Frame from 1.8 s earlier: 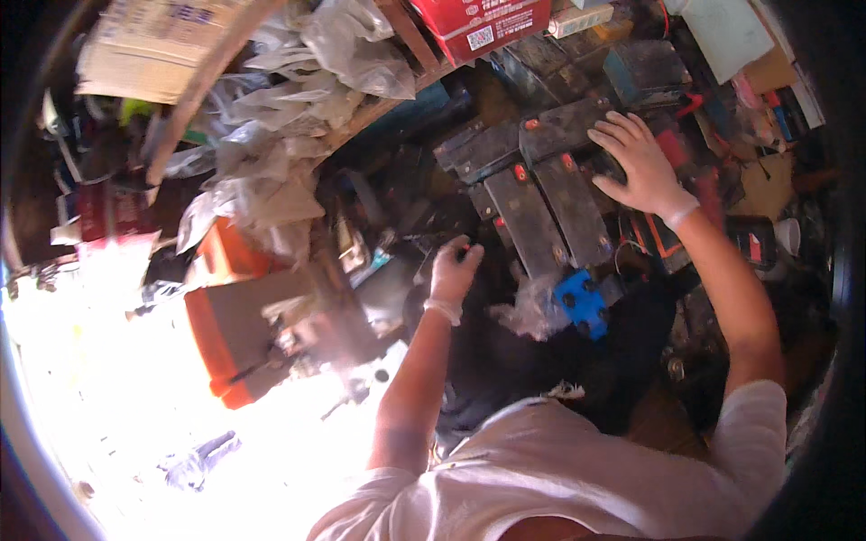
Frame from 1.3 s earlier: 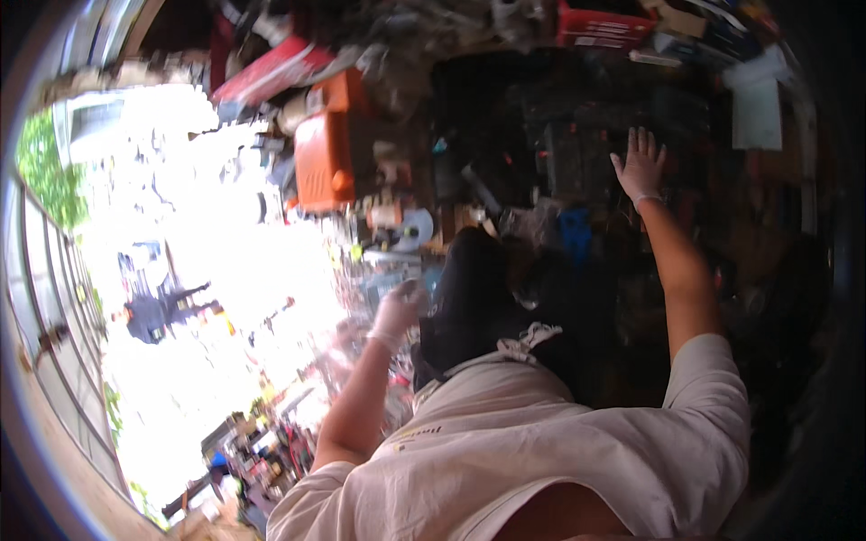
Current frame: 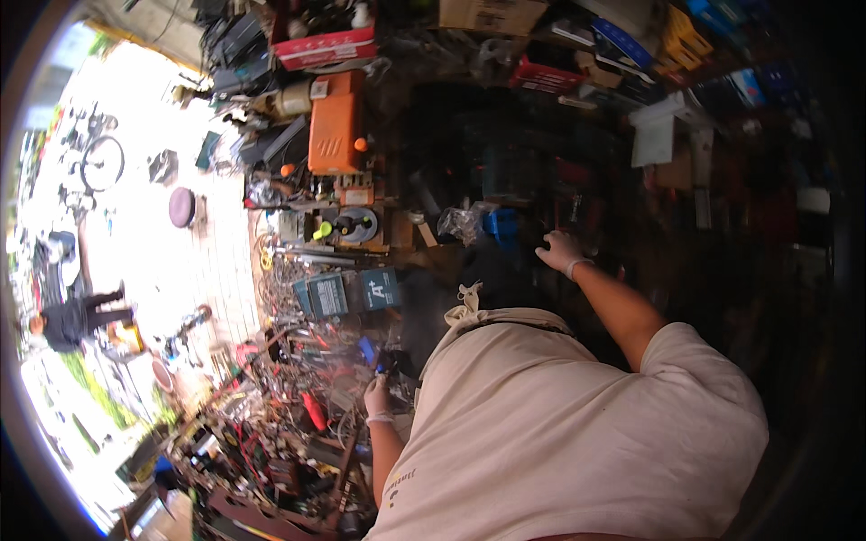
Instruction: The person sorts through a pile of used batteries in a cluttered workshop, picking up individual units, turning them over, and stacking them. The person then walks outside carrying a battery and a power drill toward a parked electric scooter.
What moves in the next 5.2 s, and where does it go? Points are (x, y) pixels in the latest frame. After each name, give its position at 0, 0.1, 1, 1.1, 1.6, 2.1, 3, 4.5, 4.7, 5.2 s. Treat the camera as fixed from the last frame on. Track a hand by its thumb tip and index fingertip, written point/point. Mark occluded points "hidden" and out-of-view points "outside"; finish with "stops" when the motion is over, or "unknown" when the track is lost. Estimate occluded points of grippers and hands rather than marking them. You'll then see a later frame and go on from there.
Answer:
left hand: (382, 373)/(385, 374) (376, 370)/(380, 373) (303, 156)/(294, 154) (324, 129)/(308, 122) (343, 120)/(322, 103) (325, 123)/(309, 110) (329, 105)/(319, 89) (530, 113)/(532, 104) (524, 114)/(530, 104) (527, 143)/(547, 119)
right hand: (537, 248)/(545, 237) (539, 258)/(548, 247) (550, 260)/(559, 251) (555, 260)/(564, 252) (539, 250)/(547, 247) (501, 196)/(508, 194) (554, 157)/(563, 153) stops

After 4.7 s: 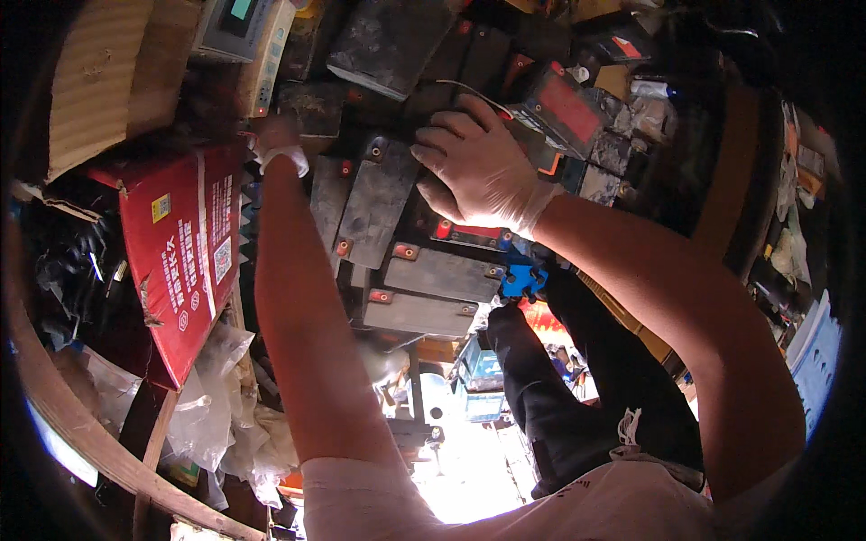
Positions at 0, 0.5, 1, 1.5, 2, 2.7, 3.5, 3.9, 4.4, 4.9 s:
small dusty black battery: (313, 110) (321, 105) (310, 114) (304, 117) (303, 125) (303, 125) (308, 116) (295, 149) (303, 143) (303, 147)
left hand: (292, 128)/(273, 110) (352, 142)/(307, 93) (328, 144)/(292, 103) (304, 128)/(265, 120) (356, 248)/(292, 213) (342, 238)/(295, 212) (339, 137)/(265, 114) (301, 177)/(254, 137) (309, 131)/(243, 160) (305, 126)/(246, 147)
right hand: (427, 185)/(422, 151) (427, 185)/(422, 151) (427, 189)/(426, 157) (422, 193)/(425, 163) (430, 179)/(427, 149) (435, 167)/(431, 144) (431, 184)/(429, 157) stops

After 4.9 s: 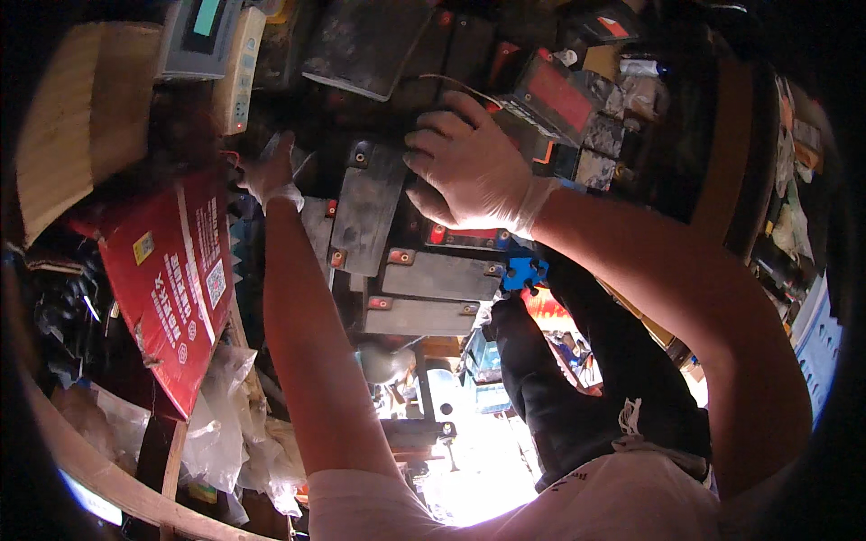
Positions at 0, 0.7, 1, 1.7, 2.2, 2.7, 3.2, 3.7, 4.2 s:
small dusty black battery: (288, 156) (288, 155) (288, 145) (282, 164) (282, 173) (277, 181) (282, 216) (287, 234) (288, 242)
left hand: (290, 133)/(232, 160) (308, 165)/(268, 126) (305, 160)/(287, 120) (266, 132)/(247, 136) (247, 148)/(240, 147) (244, 165)/(231, 159) (253, 209)/(243, 214) (256, 223)/(244, 230) (262, 228)/(245, 237)

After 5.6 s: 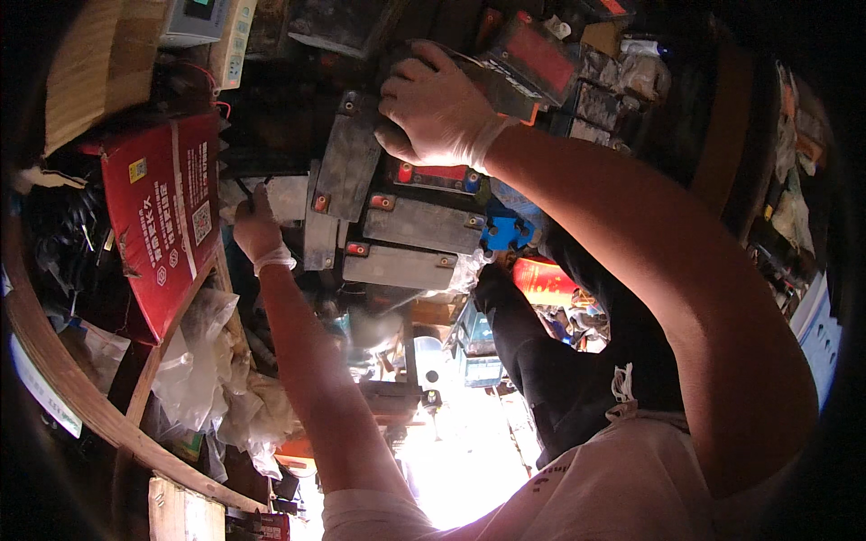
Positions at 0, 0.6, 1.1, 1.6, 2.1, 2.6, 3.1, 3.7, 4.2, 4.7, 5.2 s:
small dusty black battery: (281, 197) (278, 189) (276, 179) (275, 177) (275, 184) (280, 172) (289, 164) (279, 171) (269, 174) (270, 162) (269, 176)
left hand: (261, 184)/(255, 204) (252, 171)/(248, 186) (259, 162)/(237, 158) (244, 184)/(243, 157) (245, 177)/(228, 159) (257, 175)/(245, 156) (261, 153)/(262, 170) (255, 152)/(227, 143) (232, 166)/(215, 155) (239, 162)/(216, 155) (237, 191)/(223, 167)
right hand: (380, 133)/(395, 112) (384, 129)/(395, 106) (377, 129)/(396, 106) (380, 122)/(410, 107) (377, 140)/(397, 116) (375, 130)/(396, 111) (390, 109)/(400, 88) (387, 119)/(398, 96) (384, 127)/(399, 104) stops

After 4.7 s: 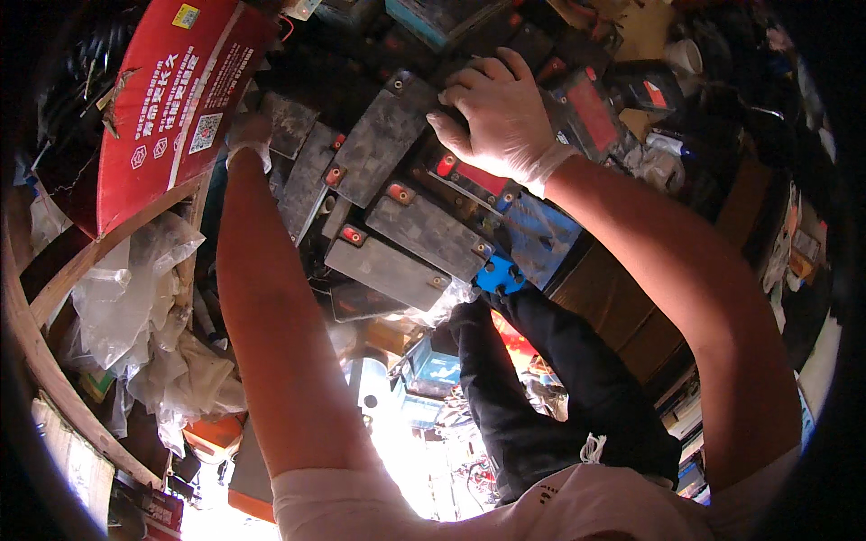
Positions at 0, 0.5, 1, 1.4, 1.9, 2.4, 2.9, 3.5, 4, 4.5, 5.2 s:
left hand: (257, 111)/(238, 94) (241, 140)/(239, 109) (245, 133)/(250, 107) (253, 122)/(249, 100) (259, 115)/(246, 122) (248, 125)/(238, 104) (261, 118)/(243, 114) (259, 142)/(249, 136) (281, 152)/(267, 142) (258, 147)/(263, 165) (266, 149)/(267, 163)

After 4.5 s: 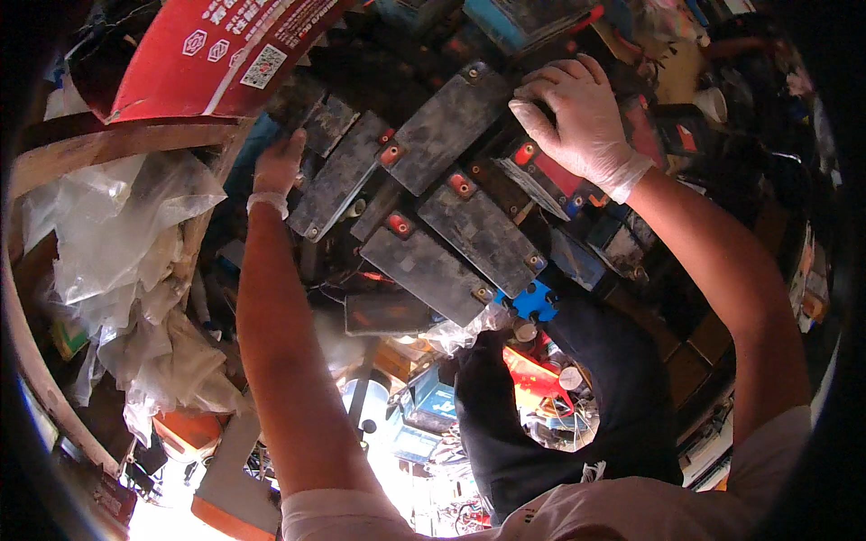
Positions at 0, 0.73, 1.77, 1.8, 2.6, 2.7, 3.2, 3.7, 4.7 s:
left hand: (297, 130)/(297, 153) (305, 133)/(301, 152) (280, 125)/(269, 156) (280, 128)/(269, 157) (335, 165)/(298, 166) (336, 163)/(303, 168) (342, 156)/(321, 170) stops
right hand: (514, 105)/(530, 94) (514, 103)/(533, 95) (516, 106)/(537, 109) (517, 106)/(538, 109) (523, 104)/(521, 75) (513, 93)/(513, 62) (372, 76)/(374, 28) (371, 68)/(377, 36) (378, 75)/(383, 52)

